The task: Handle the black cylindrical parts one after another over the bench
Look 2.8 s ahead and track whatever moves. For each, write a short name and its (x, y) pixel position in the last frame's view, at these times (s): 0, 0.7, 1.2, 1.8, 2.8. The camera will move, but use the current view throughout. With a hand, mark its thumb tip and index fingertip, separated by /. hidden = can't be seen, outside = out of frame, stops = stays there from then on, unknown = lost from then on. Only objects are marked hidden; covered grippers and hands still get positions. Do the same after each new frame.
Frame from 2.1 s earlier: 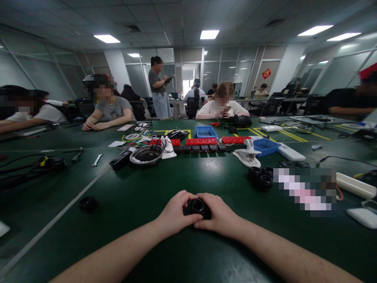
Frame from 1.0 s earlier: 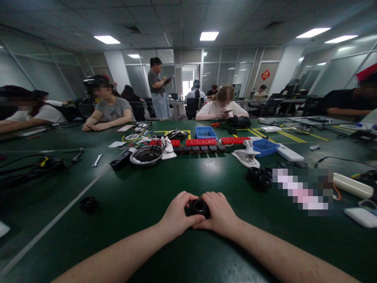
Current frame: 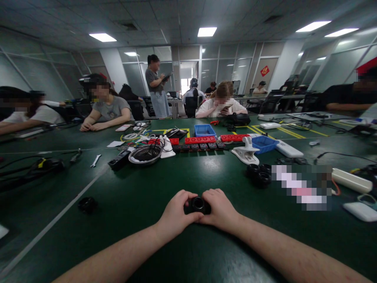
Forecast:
left hand: (199, 215)/(198, 200) (199, 218)/(202, 201) (201, 218)/(201, 201) (200, 223)/(201, 204) (199, 217)/(196, 201)
right hand: (196, 220)/(203, 207) (204, 224)/(199, 210) (201, 223)/(200, 208) (204, 228)/(197, 210) (194, 220)/(198, 201)

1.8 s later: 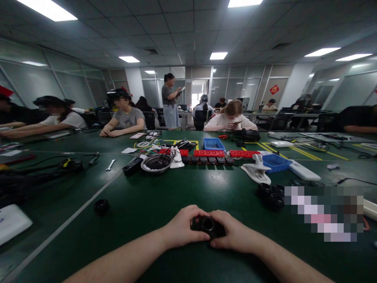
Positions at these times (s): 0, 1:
right hand: (212, 247)/(205, 226) (202, 237)/(206, 217)

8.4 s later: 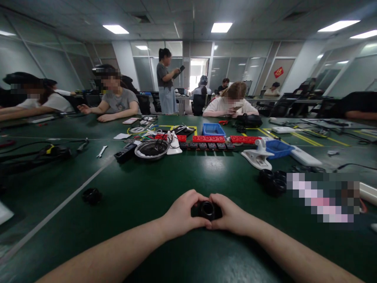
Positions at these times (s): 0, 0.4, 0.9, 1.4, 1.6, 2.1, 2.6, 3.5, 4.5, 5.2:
left hand: (211, 228)/(209, 206) (207, 216)/(206, 200) (208, 223)/(213, 205) (207, 219)/(207, 204) (211, 221)/(205, 197) (188, 189)/(193, 182) (207, 235)/(205, 198) (208, 236)/(209, 203) (206, 232)/(210, 208) (206, 226)/(202, 212)
right hand: (206, 228)/(210, 213) (200, 222)/(204, 203) (215, 229)/(207, 214) (203, 223)/(212, 210) (203, 233)/(205, 199) (222, 188)/(221, 175) (206, 214)/(205, 191) (211, 220)/(201, 198) (212, 224)/(201, 206) (204, 223)/(209, 208)

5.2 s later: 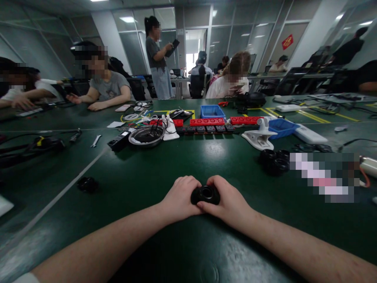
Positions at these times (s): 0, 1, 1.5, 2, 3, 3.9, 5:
left hand: (204, 207)/(200, 194) (207, 205)/(203, 187) (202, 214)/(205, 197) (203, 209)/(207, 190) (205, 213)/(208, 191) (204, 209)/(201, 196) (205, 205)/(199, 193)
right hand: (202, 204)/(207, 190) (201, 200)/(206, 175) (209, 208)/(198, 190) (211, 204)/(200, 182) (211, 208)/(198, 189) (205, 206)/(203, 190) (200, 207)/(207, 188)

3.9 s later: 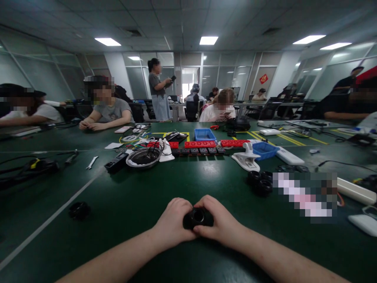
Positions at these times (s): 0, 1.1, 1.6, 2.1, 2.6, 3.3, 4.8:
left hand: (197, 234)/(194, 219) (197, 229)/(192, 216) (196, 235)/(199, 216) (196, 240)/(201, 213) (195, 228)/(193, 220) (201, 237)/(198, 214) (202, 242)/(194, 209)
right hand: (198, 230)/(196, 213) (192, 231)/(200, 210) (203, 232)/(192, 210) (202, 235)/(192, 200) (194, 229)/(198, 211) (200, 235)/(190, 208) (197, 231)/(195, 197)

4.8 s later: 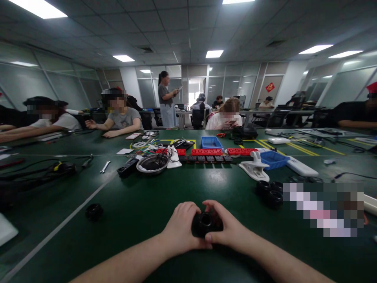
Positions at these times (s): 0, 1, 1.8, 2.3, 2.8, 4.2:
left hand: (210, 251)/(202, 217) (206, 245)/(206, 218) (206, 242)/(200, 221) (204, 244)/(205, 218) (207, 239)/(201, 220) (206, 240)/(199, 220)
right hand: (206, 239)/(203, 204) (209, 236)/(200, 204) (204, 230)/(204, 219) (208, 235)/(197, 211) (203, 230)/(205, 216) (204, 230)/(202, 219)

